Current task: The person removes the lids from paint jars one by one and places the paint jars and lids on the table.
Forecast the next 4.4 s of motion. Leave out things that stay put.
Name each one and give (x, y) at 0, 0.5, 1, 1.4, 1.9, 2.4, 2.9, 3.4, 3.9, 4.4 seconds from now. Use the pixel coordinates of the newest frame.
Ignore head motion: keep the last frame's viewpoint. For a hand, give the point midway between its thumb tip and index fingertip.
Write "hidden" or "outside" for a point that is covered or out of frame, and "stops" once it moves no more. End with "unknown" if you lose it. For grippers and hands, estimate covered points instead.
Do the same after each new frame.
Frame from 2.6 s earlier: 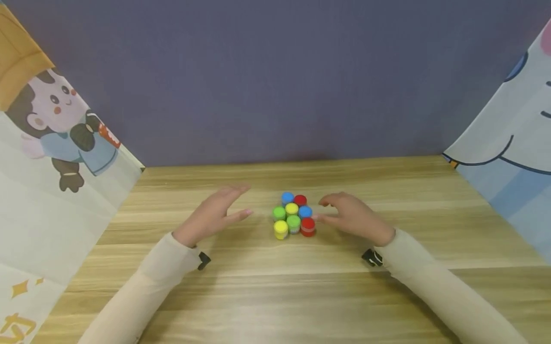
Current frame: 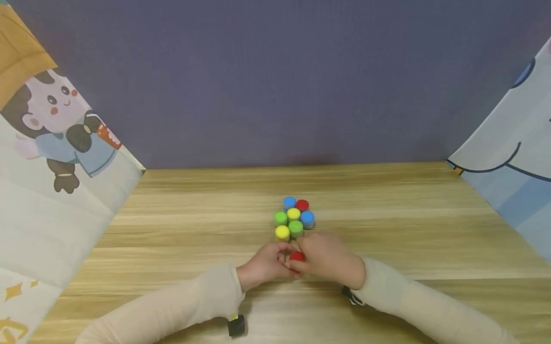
red jar lid: (296, 256) (292, 264) (290, 263) (293, 259) (295, 255) (290, 265) (293, 261) stops

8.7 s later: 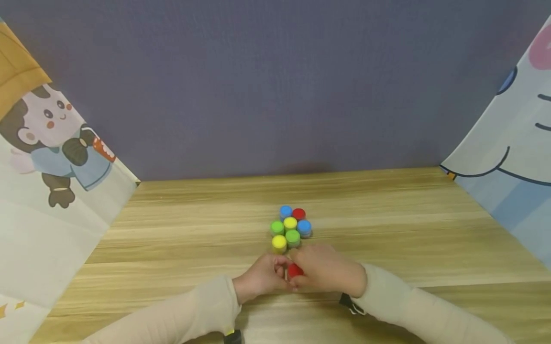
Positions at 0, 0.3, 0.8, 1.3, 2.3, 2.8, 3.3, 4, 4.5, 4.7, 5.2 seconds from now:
red paint jar: (293, 274) (293, 276) (292, 276) (292, 275) hidden hidden (292, 275) (282, 274) (266, 260) (261, 253) (255, 235)
red jar lid: (295, 270) (295, 271) (293, 268) (294, 269) (294, 268) (294, 269) (295, 271) (302, 262) (319, 242) (324, 233) (326, 219)
left hand: (301, 284) (301, 285) (301, 283) (301, 284) (301, 283) (301, 284) (299, 285) (288, 282) (272, 268) (266, 261) (260, 241)
right hand: (296, 279) (296, 278) (295, 276) (298, 281) (295, 277) (300, 276) (300, 282) (307, 275) (324, 249) (330, 241) (333, 226)

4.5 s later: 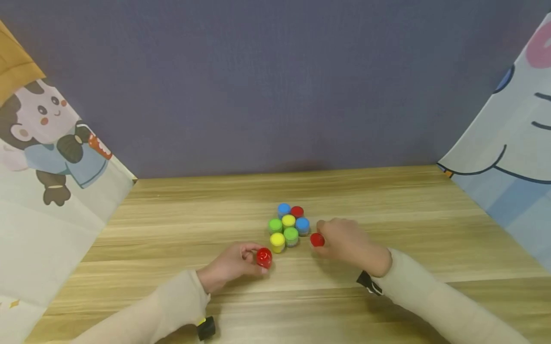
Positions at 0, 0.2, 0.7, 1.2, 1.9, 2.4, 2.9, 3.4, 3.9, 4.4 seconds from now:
red paint jar: (264, 258) (259, 251) (254, 233) (252, 217) (252, 211) stops
red jar lid: (318, 240) (323, 231) (325, 217) (320, 211) stops
blue paint jar: (303, 230) (303, 230) (303, 230) (303, 230) (303, 230) (303, 230) (303, 230) (303, 229) (308, 239) (298, 262)
blue jar lid: (302, 223) (302, 223) (302, 223) (302, 223) (302, 223) (302, 223) (302, 223) (303, 223) (309, 233) (298, 255)
left hand: (270, 266) (264, 259) (258, 239) (256, 222) (256, 217) (257, 216) (257, 217) (249, 216) (263, 228) (285, 258)
right hand: (322, 247) (329, 238) (331, 224) (326, 217) (323, 216) (318, 217) (305, 226) (306, 228) (311, 241) (299, 263)

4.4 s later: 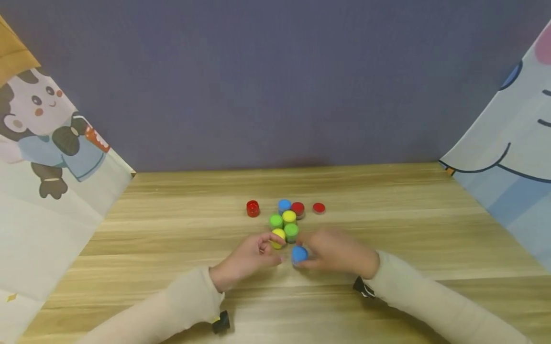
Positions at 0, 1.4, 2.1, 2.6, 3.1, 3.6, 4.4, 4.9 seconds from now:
blue paint jar: (300, 259) (292, 268) hidden hidden hidden hidden hidden (292, 271)
blue jar lid: (300, 252) (292, 262) stops
left hand: (286, 255) (299, 274) stops
right hand: (300, 260) (296, 270) (294, 270) (293, 272) (294, 275) (292, 270) stops

